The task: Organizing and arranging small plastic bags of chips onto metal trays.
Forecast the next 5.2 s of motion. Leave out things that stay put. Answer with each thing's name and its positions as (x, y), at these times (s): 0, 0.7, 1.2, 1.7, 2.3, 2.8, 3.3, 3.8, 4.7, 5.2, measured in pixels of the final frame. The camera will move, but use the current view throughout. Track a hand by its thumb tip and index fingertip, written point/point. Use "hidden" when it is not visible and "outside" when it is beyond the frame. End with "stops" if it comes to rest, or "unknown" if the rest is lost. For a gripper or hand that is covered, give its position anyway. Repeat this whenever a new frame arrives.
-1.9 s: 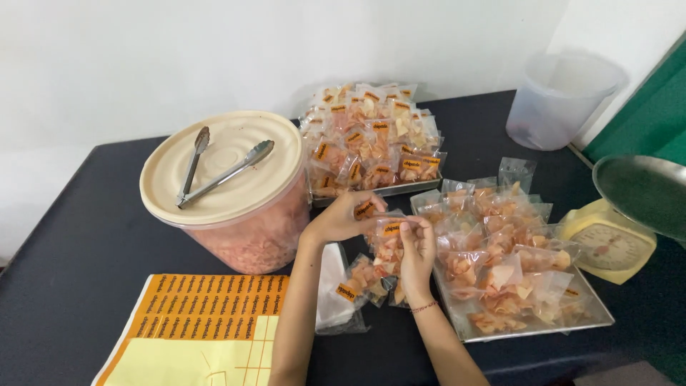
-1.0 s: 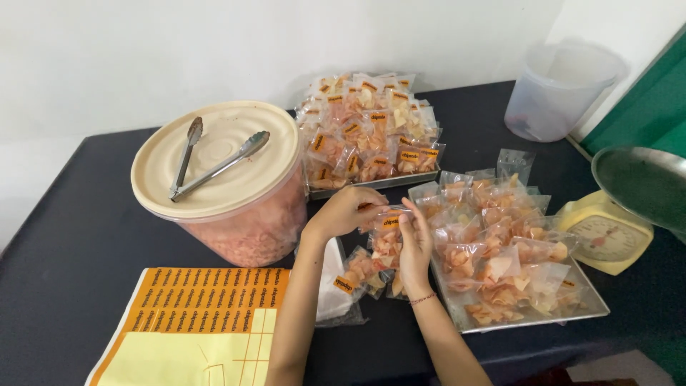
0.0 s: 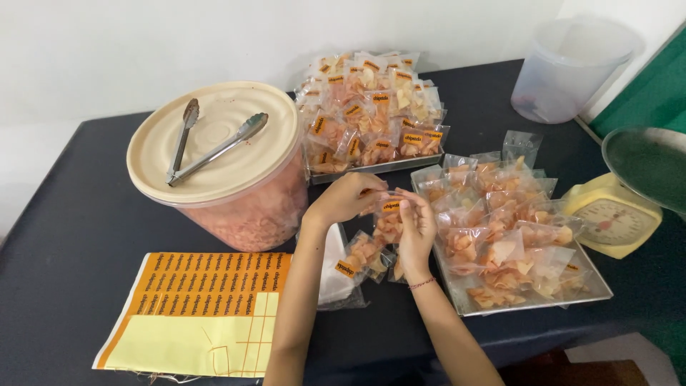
bunch of labeled chip bags: (389, 222) (386, 222) (397, 216) (399, 216) (403, 181) (363, 76) (345, 91) (348, 89) (428, 69) (444, 16)
labeled bag of orange chips: (362, 207) (359, 204) (359, 208) (371, 210) (361, 188) (366, 188) (365, 183) (363, 175) (353, 107) (336, 34)
left hand: (389, 195)/(392, 197) (378, 191)/(383, 194) (379, 192)/(378, 193) (380, 205)/(389, 195) (353, 183)/(358, 177) (353, 185)/(350, 189) (354, 180)/(360, 178) (354, 175)/(358, 172) (368, 113)/(333, 75) (332, 17)/outside
right hand: (404, 199)/(403, 191) (402, 201)/(399, 195) (418, 200)/(418, 193) (423, 201)/(421, 195) (434, 158)/(440, 150) (379, 55)/(376, 41) (355, 73)/(348, 58) (360, 59)/(355, 47) (425, 78)/(429, 72) (442, 21)/(450, 19)

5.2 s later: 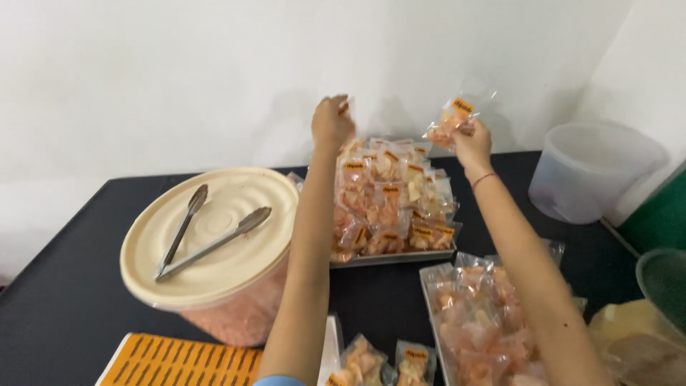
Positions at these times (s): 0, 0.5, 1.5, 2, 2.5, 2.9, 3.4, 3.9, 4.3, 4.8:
bunch of labeled chip bags: (452, 122) (414, 140) hidden hidden hidden hidden hidden hidden hidden hidden
labeled bag of orange chips: (357, 365) (357, 365) (357, 365) (357, 365) (357, 365) (357, 365) (347, 345) (313, 319) (317, 312) (317, 312)
labeled bag of pale chips: (414, 367) (414, 367) (414, 367) (414, 367) (414, 367) (414, 367) (403, 356) (371, 376) (362, 364) (367, 384)
left hand: (344, 116)/(346, 97) (343, 125)/(342, 117) (371, 108)/(373, 112) (427, 136)/(446, 126) (406, 358)/(408, 294) (354, 342)/(347, 302) (358, 372)/(345, 329) (326, 328)/(305, 298) (321, 332)/(295, 300) (317, 332)/(283, 306)
right hand: (450, 127)/(458, 125) (415, 137)/(433, 127) (418, 116)/(421, 116) (395, 199)/(387, 153) (411, 291)/(380, 248) (375, 356)/(369, 319) (405, 382)/(379, 312) outside/(344, 320) (359, 364)/(361, 285) (349, 384)/(362, 328)

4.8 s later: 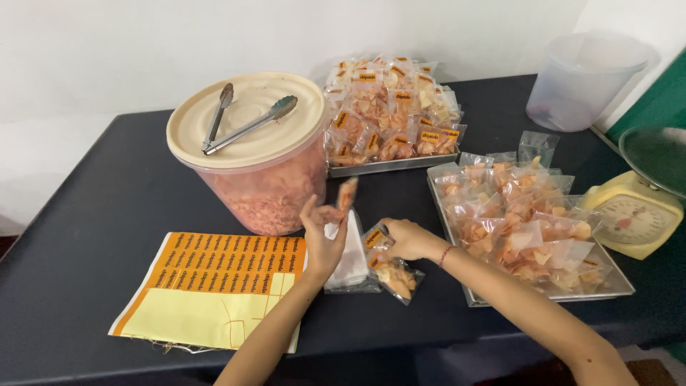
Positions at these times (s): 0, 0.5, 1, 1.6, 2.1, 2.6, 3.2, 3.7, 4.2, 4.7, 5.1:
labeled bag of orange chips: (345, 197) (357, 132) (381, 30) (369, 82) (372, 86) hidden hidden hidden hidden hidden hidden
labeled bag of pale chips: (388, 264) (420, 159) (432, 67) (401, 74) (402, 74) hidden hidden hidden hidden hidden hidden
metal tray of unlabeled chip bags: (524, 232) (524, 232) (524, 232) (524, 232) (524, 232) (524, 232) (523, 235) (514, 237) (460, 248) (459, 231) (462, 229)
left hand: (344, 219)/(313, 195) (346, 132)/(340, 127) (356, 25)/(348, 16) (360, 59)/(355, 59) (370, 42)/(366, 44) (445, 118)/(457, 90) (483, 280)/(455, 245) (463, 290)/(446, 253) (407, 303)/(390, 266) (407, 280)/(390, 248) (440, 299)/(421, 277)
right hand: (373, 261)/(381, 223) (428, 143)/(419, 130) (446, 60)/(452, 52) (409, 59)/(407, 53) (415, 45)/(421, 35) (428, 134)/(418, 94) (633, 255)/(622, 244) (612, 273)/(605, 260) (551, 277)/(545, 263) (545, 253)/(537, 244) (482, 267)/(464, 250)

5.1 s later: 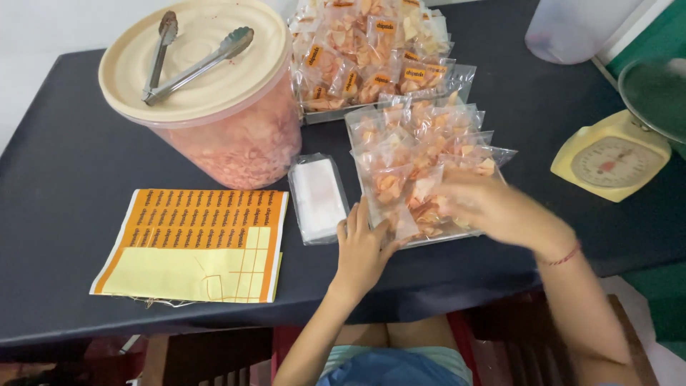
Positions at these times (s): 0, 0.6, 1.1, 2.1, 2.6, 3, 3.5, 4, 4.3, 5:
labeled bag of yellow chips: (490, 219) (490, 219) (483, 201) (473, 175) (490, 190) (434, 194) (416, 205) (400, 212) (372, 147) outside
left hand: (405, 242)/(389, 222) (383, 197)/(378, 195) (374, 168)/(372, 161) (383, 214)/(382, 206) (442, 234)/(436, 208) (419, 218)/(412, 207) (411, 228)/(404, 215) (389, 210)/(395, 214) (362, 150)/(372, 152) (384, 32)/(378, 3)
right hand: (443, 213)/(428, 196) (422, 222)/(421, 215) (405, 195)/(402, 184) (475, 188)/(474, 167) (489, 203)/(490, 211) (494, 201)/(505, 178) (438, 210)/(439, 183) (426, 192)/(418, 201) (385, 180)/(396, 142) (453, 1)/outside

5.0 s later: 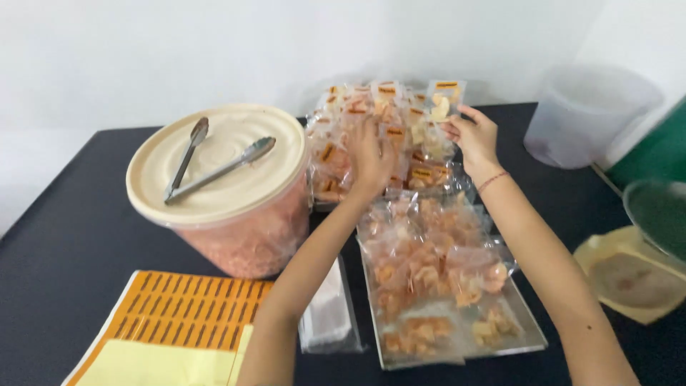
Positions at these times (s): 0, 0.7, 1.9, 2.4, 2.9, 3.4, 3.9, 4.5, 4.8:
labeled bag of yellow chips: (443, 102) (426, 101) hidden hidden hidden hidden hidden hidden hidden
unlabeled clear bag of chips: (403, 343) (403, 343) (403, 343) (403, 343) (403, 343) (403, 343) (403, 343) (403, 343) (426, 352)
left hand: (387, 141)/(382, 118) (396, 114)/(384, 96) outside/(406, 327) outside/(372, 359) outside/(364, 330) (406, 377)/(385, 319) (419, 385)/(399, 320) (425, 364)/(421, 339) (411, 337)/(416, 321)
right hand: (450, 117)/(457, 108) (417, 100)/(421, 93) (380, 380)/(376, 374) (363, 385)/(365, 333) outside/(381, 325) (453, 331)/(477, 276) (466, 345)/(489, 291) (492, 337)/(505, 295) (494, 344)/(497, 315)

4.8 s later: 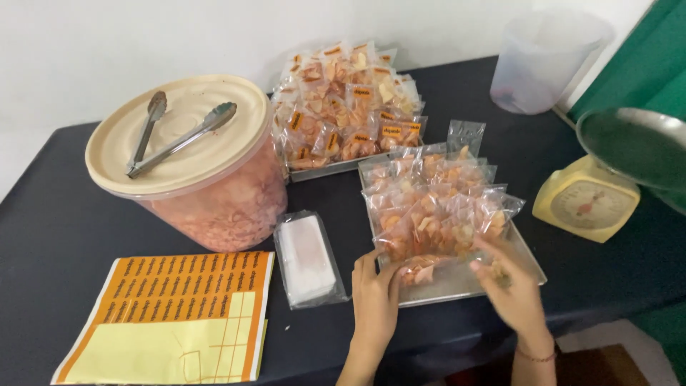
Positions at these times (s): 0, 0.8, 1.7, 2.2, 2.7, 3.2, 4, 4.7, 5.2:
unlabeled clear bag of chips: (427, 265) (423, 252) (434, 251) (444, 240) (462, 229) stops
unlabeled clear bag of chips: (413, 276) (409, 265) (412, 254) (410, 250) (414, 261) (421, 255) (421, 263) (419, 268) (419, 269)
left hand: (399, 269)/(403, 255) (399, 264)/(401, 264) (400, 258)/(410, 238) (393, 258)/(397, 229) (402, 268)/(397, 252) (409, 271)/(405, 250) (396, 261)/(397, 262) (404, 263)/(407, 247) (416, 257)/(418, 255)
right hand: (472, 263)/(473, 237) (458, 245)/(456, 228) (453, 253)/(454, 233) (456, 256)/(456, 247) (485, 253)/(490, 260) (445, 261)/(450, 235) (438, 273)/(440, 245) (438, 256)/(423, 246) (434, 253)/(443, 231)

